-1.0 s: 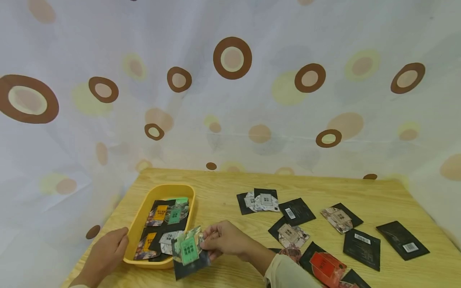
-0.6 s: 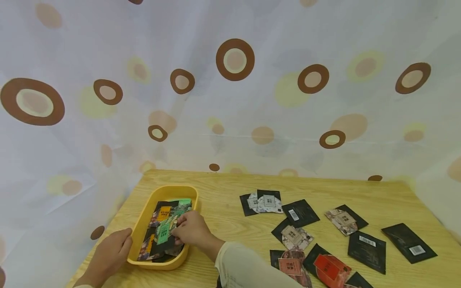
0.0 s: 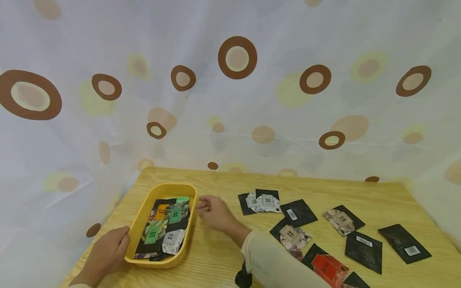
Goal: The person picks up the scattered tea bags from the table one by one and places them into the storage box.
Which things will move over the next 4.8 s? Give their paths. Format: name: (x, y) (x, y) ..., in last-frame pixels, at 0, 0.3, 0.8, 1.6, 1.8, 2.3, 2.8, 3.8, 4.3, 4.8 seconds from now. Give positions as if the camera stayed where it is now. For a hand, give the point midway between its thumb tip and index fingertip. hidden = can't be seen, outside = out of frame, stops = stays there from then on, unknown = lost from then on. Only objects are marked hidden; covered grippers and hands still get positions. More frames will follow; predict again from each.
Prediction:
white-label tea bag: (268, 201) (268, 201) (263, 199) (227, 187) (199, 195) (170, 213) (164, 213) stops
white-label tea bag: (247, 203) (247, 203) (247, 203) (247, 203) (247, 203) (247, 203) (247, 203) (244, 206) (217, 199) (167, 235)
right hand: (205, 202) (258, 191) (272, 198) (242, 183) (216, 190) (188, 207) (239, 183) (257, 204) (231, 199) (188, 219)

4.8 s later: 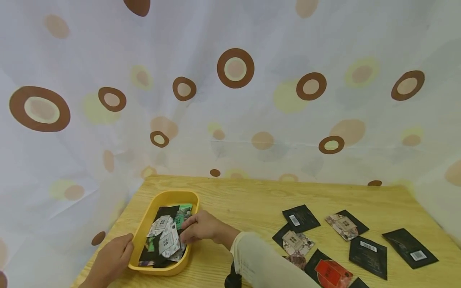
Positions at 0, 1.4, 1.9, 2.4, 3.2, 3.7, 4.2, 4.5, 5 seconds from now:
black tea bag with barcode: (301, 218) (288, 212) (215, 211) (180, 229) (166, 234) stops
beige-label tea bag: (293, 241) (293, 241) (293, 241) (293, 241) (293, 241) (285, 237) (258, 224) (211, 217) (175, 247)
left hand: (140, 241) (149, 237) stops
right hand: (190, 226) (300, 212) (233, 205) (196, 220) (286, 213) (290, 230) (266, 209) (227, 205) (195, 221)

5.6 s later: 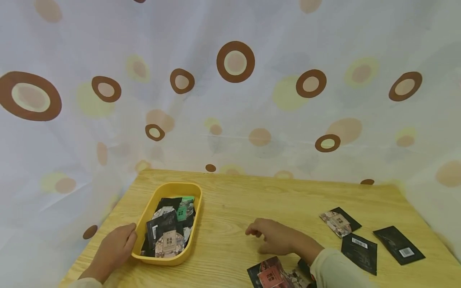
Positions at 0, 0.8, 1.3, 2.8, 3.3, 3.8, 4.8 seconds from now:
salmon-label tea bag: (269, 275) (264, 270) (223, 237) (174, 216) stops
right hand: (253, 237) (266, 259) (233, 223) unknown

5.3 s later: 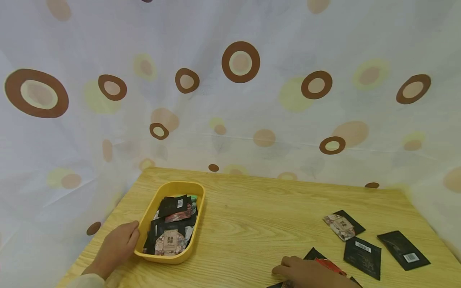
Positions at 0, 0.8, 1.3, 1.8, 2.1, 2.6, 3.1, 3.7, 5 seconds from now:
beige-label tea bag: hidden (249, 263) (191, 217) (179, 219) stops
red-label tea bag: (323, 262) (323, 262) (323, 262) (323, 262) (319, 262) (315, 262) (312, 261) (213, 223) (162, 239)

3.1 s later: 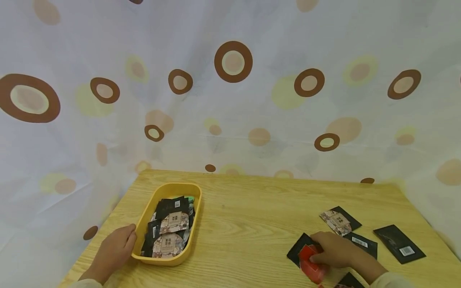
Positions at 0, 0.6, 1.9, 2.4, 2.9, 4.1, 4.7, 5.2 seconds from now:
red-label tea bag: (308, 258) (209, 223) (160, 241) stops
black tea bag with barcode: (363, 244) (363, 244) (363, 244) (358, 254) (355, 257) (176, 204) stops
right hand: (310, 248) (221, 218) (342, 224) (367, 247) (364, 248) (207, 199) (326, 249) unknown

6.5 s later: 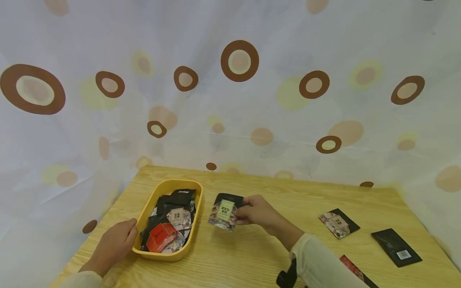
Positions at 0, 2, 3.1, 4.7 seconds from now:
pale-green-label tea bag: (226, 211) (171, 212) stops
red-label tea bag: hidden (286, 285) (180, 196) (177, 196)
crimson patterned tea bag: (357, 272) (357, 272) (357, 272) (335, 270)
right hand: (241, 210) (290, 284) (195, 194) (340, 265)

